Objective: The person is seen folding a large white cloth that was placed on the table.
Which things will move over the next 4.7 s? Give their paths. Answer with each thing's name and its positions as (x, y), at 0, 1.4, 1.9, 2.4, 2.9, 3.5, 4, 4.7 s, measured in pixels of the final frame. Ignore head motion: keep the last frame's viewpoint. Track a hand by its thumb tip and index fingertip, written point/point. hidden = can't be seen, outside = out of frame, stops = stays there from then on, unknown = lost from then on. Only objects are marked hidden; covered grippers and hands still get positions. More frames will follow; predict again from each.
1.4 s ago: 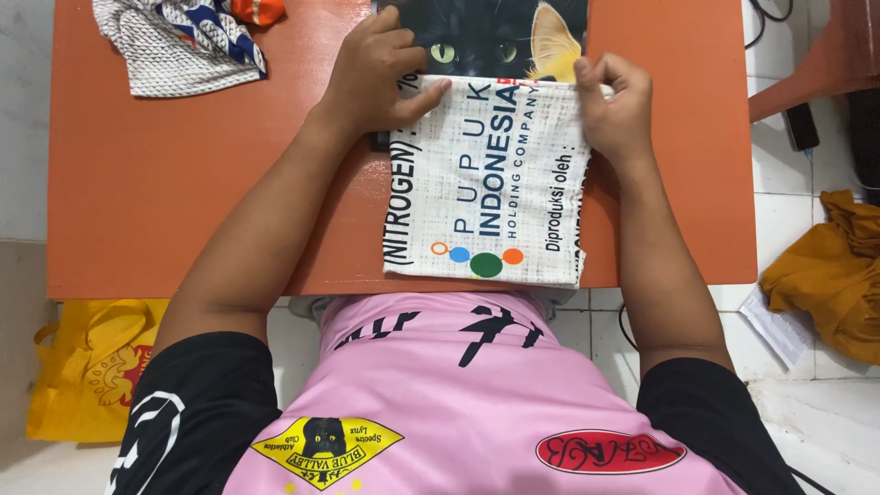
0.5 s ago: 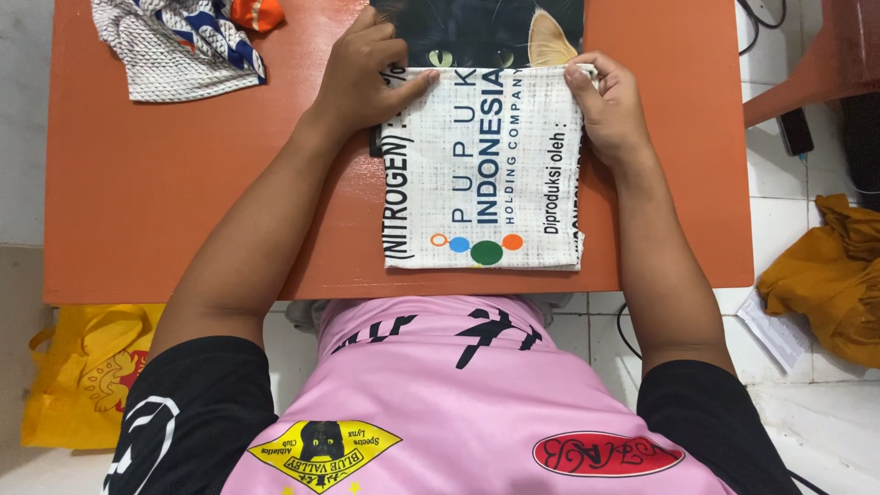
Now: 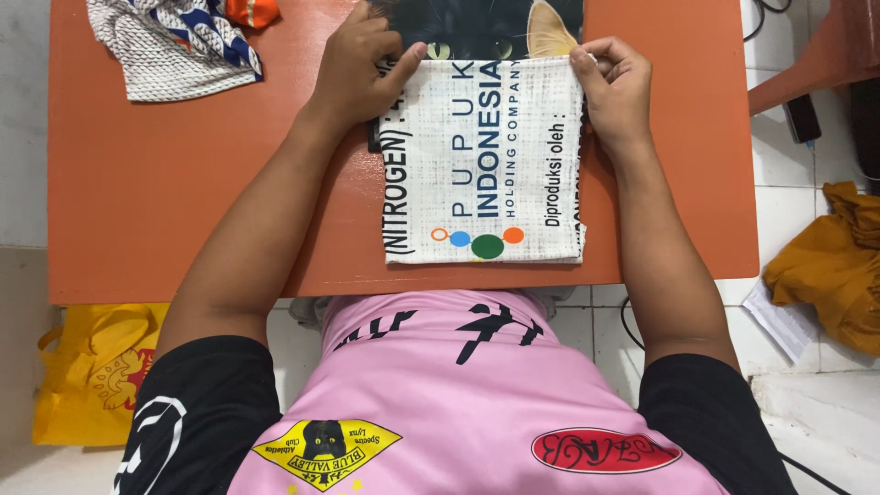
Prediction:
left hand: (418, 54)/(388, 66) (434, 83)/(391, 69) (435, 83)/(390, 60) (433, 80)/(388, 63) (431, 76)/(387, 61) (420, 48)/(388, 62) (414, 47)/(388, 62) (412, 38)/(378, 64)
right hand: (575, 50)/(573, 57) (582, 40)/(587, 46) (402, 244)/(368, 201) (394, 293)/(356, 278) (465, 124)/(453, 82) (529, 70)/(531, 61) (558, 32)/(581, 73) (573, 28)/(586, 63)

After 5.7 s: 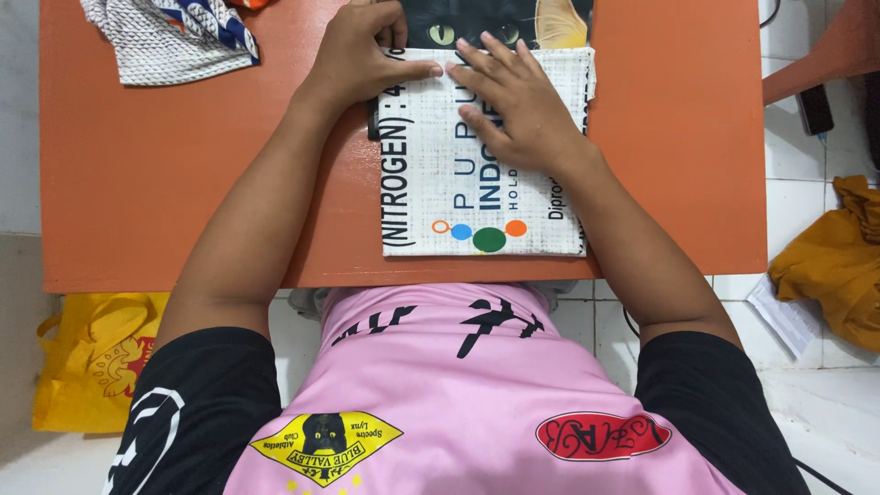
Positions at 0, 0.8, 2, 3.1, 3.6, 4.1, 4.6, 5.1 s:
left hand: (434, 67)/(391, 47) (419, 65)/(397, 52) (391, 59)/(396, 42) (404, 55)/(399, 47) (391, 60)/(395, 46) stops
right hand: (461, 113)/(449, 68) (524, 53)/outside (475, 105)/(464, 57) (569, 32)/outside (591, 23)/outside (477, 113)/(472, 59) (528, 61)/(542, 1) (568, 37)/outside

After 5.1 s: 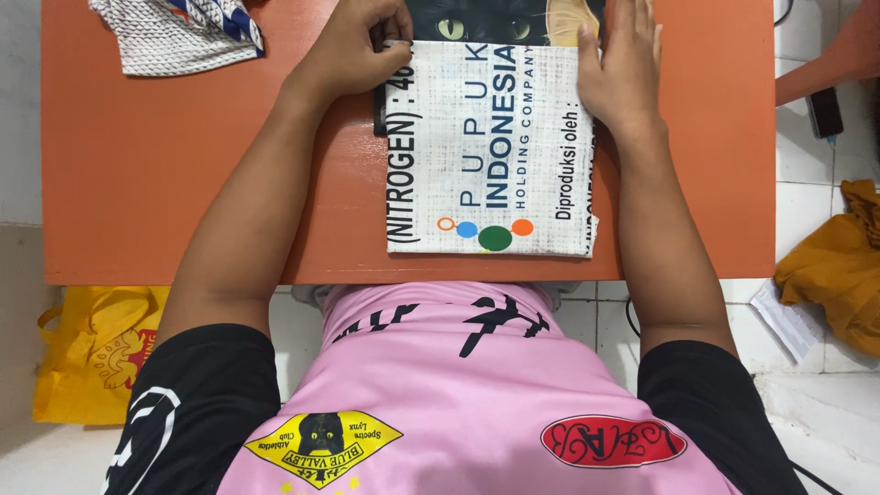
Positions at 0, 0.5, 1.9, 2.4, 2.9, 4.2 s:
left hand: (404, 52)/(402, 43) (429, 70)/(397, 41) (433, 77)/(396, 49) (434, 77)/(394, 51) (433, 77)/(392, 54) (432, 76)/(388, 57)
right hand: (581, 31)/outside (567, 34)/(585, 50) (476, 117)/(471, 61) (506, 75)/(519, 21) (557, 41)/outside (549, 46)/outside

